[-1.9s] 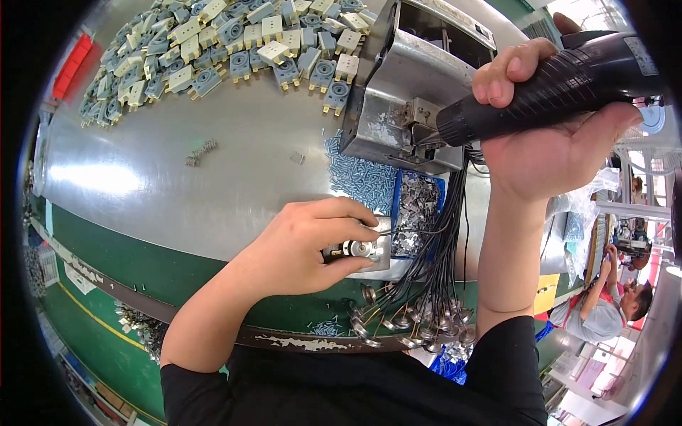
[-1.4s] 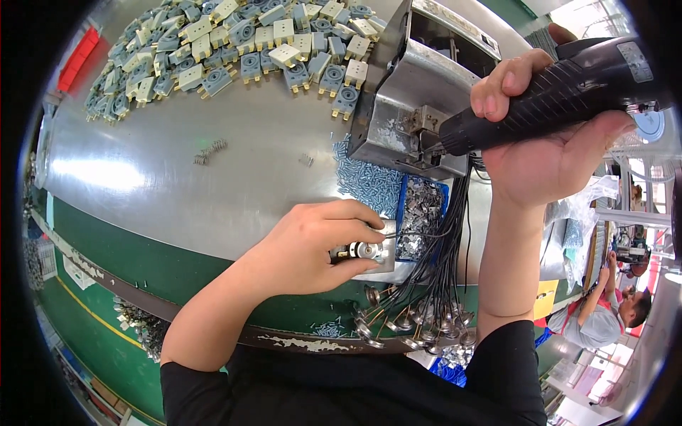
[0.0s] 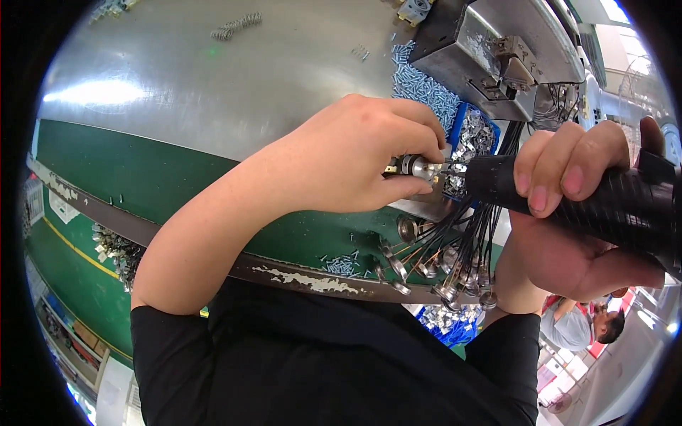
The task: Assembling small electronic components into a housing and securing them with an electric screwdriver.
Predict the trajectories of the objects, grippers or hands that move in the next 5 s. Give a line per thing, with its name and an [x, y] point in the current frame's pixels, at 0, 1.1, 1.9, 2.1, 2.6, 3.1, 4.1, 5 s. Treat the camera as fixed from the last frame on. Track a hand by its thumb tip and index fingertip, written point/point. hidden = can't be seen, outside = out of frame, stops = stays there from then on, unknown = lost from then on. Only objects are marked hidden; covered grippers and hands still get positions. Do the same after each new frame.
black electric screwdriver: [584, 198] [580, 212] [630, 96] [627, 94] [634, 110] [625, 120] [576, 153] [580, 160]
thermostat assembly with metal capsule and cable: [418, 166] [410, 164] [403, 170] [405, 169] [409, 169] [412, 169] [400, 179] [410, 176]
left hand: [422, 184]/[431, 158] [406, 180]/[426, 157] [401, 193]/[425, 164] [404, 190]/[430, 160] [409, 190]/[429, 159] [411, 190]/[428, 159] [398, 199]/[421, 168] [407, 192]/[433, 165]
right hand: [639, 337]/[619, 84] [606, 370]/[630, 152] unknown

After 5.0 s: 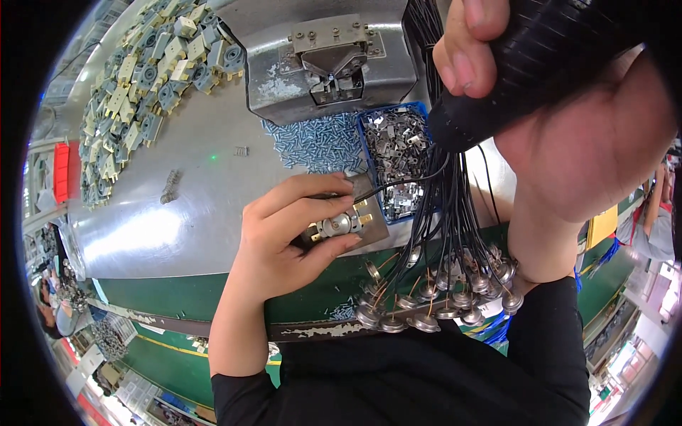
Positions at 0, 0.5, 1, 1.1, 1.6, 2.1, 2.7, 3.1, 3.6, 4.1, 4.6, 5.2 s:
black electric screwdriver: [543, 59] [556, 16] outside outside outside [510, 68] [346, 216] [312, 263] [334, 280] [399, 274] outside outside
thermostat assembly with metal capsule and cable: [339, 225] [343, 225] [346, 223] [345, 224] [346, 223] [350, 213] [350, 214] [349, 215] [356, 208] [357, 208] [375, 239] [335, 231]
left hand: [352, 235]/[350, 204] [354, 242]/[349, 208] [354, 241]/[352, 207] [354, 241]/[352, 206] [357, 240]/[349, 208] [359, 230]/[356, 193] [359, 233]/[353, 205] [359, 232]/[351, 203] [358, 221]/[350, 195] [360, 225]/[355, 192] [382, 246]/[373, 227] [357, 234]/[324, 225]

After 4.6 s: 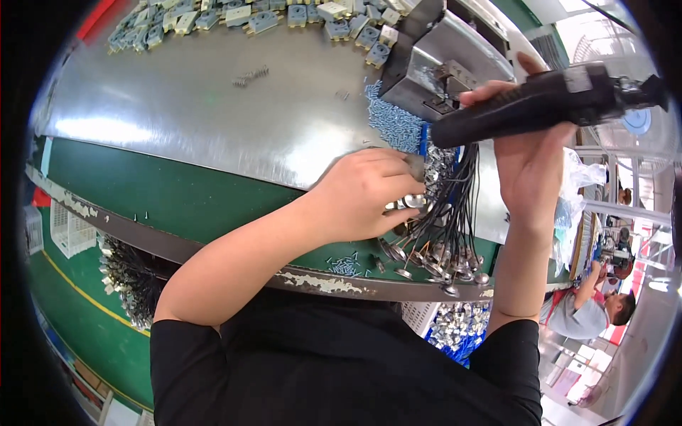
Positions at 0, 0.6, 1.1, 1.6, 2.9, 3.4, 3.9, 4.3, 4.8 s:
black electric screwdriver: [533, 104] [527, 78] stops
thermostat assembly with metal capsule and cable: [411, 201] [402, 178] [414, 185] hidden hidden hidden hidden hidden hidden
bundle of black cables with metal capsules: [448, 232] [448, 232] [448, 232] [448, 232] [448, 232] [454, 238] [458, 235] [459, 236] [469, 236]
left hand: [410, 211]/[420, 190] [410, 189]/[412, 166] [421, 209]/[423, 163] [404, 284]/[419, 249] [409, 278]/[428, 252] [415, 286]/[440, 255] [415, 270]/[428, 235] [404, 252]/[395, 241] [394, 241]/[377, 231]
right hand: [583, 131]/[513, 53] [417, 197]/[415, 161] [427, 196]/[438, 166] [532, 68]/[537, 71] [476, 213]/[496, 203] [459, 212]/[474, 210] [447, 194]/[465, 194] [461, 199]/[478, 204] [480, 212]/[495, 216]

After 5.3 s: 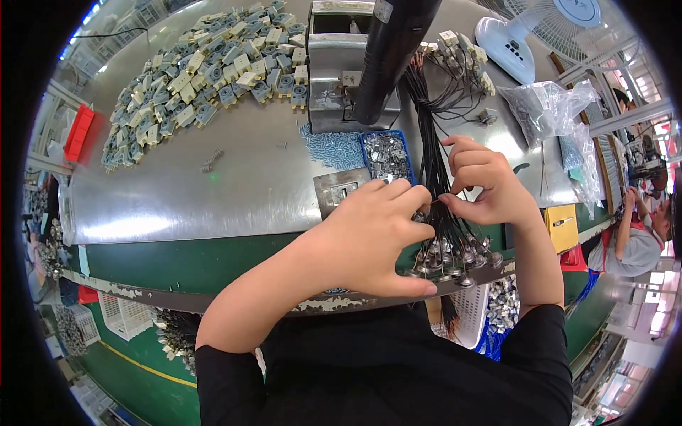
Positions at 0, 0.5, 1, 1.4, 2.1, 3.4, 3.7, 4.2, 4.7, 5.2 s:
round metal capsule with black cable: hidden [430, 201] [371, 182] [319, 180] [318, 164] [339, 188] [340, 181] [320, 154] [346, 194] [339, 171]
bundle of black cables with metal capsules: [443, 226] [423, 229] stops
left hand: [422, 281]/[422, 233] [387, 254]/[365, 225] [367, 181]/[377, 155] [303, 151]/[321, 170] [324, 169]/[329, 153] [355, 209]/[330, 191] [339, 187]/[333, 177] [318, 154]/[318, 140] [332, 179]/[351, 190] [343, 171]/[346, 165]
right hand: [447, 198]/[461, 195] [460, 190]/[474, 187] [409, 157]/[408, 151] [358, 175]/[350, 167] [356, 170]/[349, 161] [356, 180]/[366, 177] [356, 170]/[357, 162] [362, 172]/[336, 142] [373, 190]/[352, 179] [370, 165]/[345, 155]

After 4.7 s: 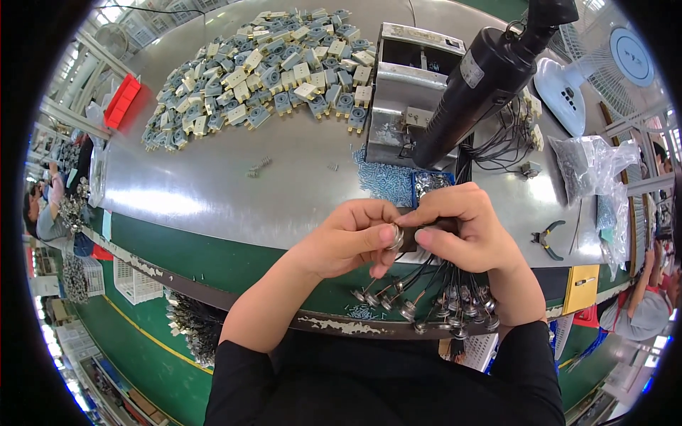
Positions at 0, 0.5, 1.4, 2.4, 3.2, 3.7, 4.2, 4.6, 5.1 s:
round metal capsule with black cable: [394, 236] [391, 211] [388, 196] [429, 224] [414, 216] [403, 217] [435, 199] [428, 207] [414, 210]
grey and cream switch housing: hidden hidden hidden hidden [250, 180] [306, 193] [392, 222] [391, 230] [390, 229]
left hand: [385, 220]/[400, 232] [396, 211]/[398, 206] [397, 198]/[400, 208] [213, 141]/[200, 123] [223, 179]/[244, 134] [292, 199]/[308, 145] [392, 233]/[394, 210] [381, 243]/[389, 228] [329, 171]/[330, 159]
right hand: [421, 237]/[403, 223] [422, 211]/[401, 197] [415, 207]/[393, 182] [439, 208]/[445, 199] [444, 199]/[445, 195] [446, 206]/[446, 201] [455, 194]/[460, 183] [449, 196]/[456, 187] [442, 202]/[437, 192]

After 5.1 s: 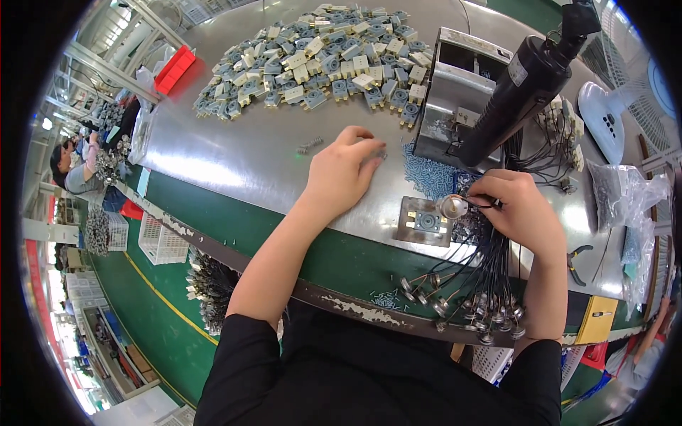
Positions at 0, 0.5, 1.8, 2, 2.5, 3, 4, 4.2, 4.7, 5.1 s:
round metal capsule with black cable: [453, 207] [465, 211] [453, 200] [433, 199] [435, 199] [430, 220] stops
grey and cream switch housing: [427, 222] [427, 222] [427, 222] [429, 223] [429, 223] [420, 222] [413, 223] stops
left hand: [376, 160]/[379, 149] [392, 159]/[402, 153] [426, 232]/[434, 210] [432, 216]/[439, 185] [434, 216]/[439, 187] [424, 234]/[427, 209] [425, 238]/[433, 216] stops
right hand: [480, 204]/[477, 193] [486, 210]/[472, 200] [476, 211]/[471, 197] [461, 209]/[458, 192] [461, 210]/[460, 196] [457, 224]/[450, 216] [461, 222]/[456, 216] [459, 216]/[455, 209] [456, 206]/[449, 196] [451, 214]/[449, 210]

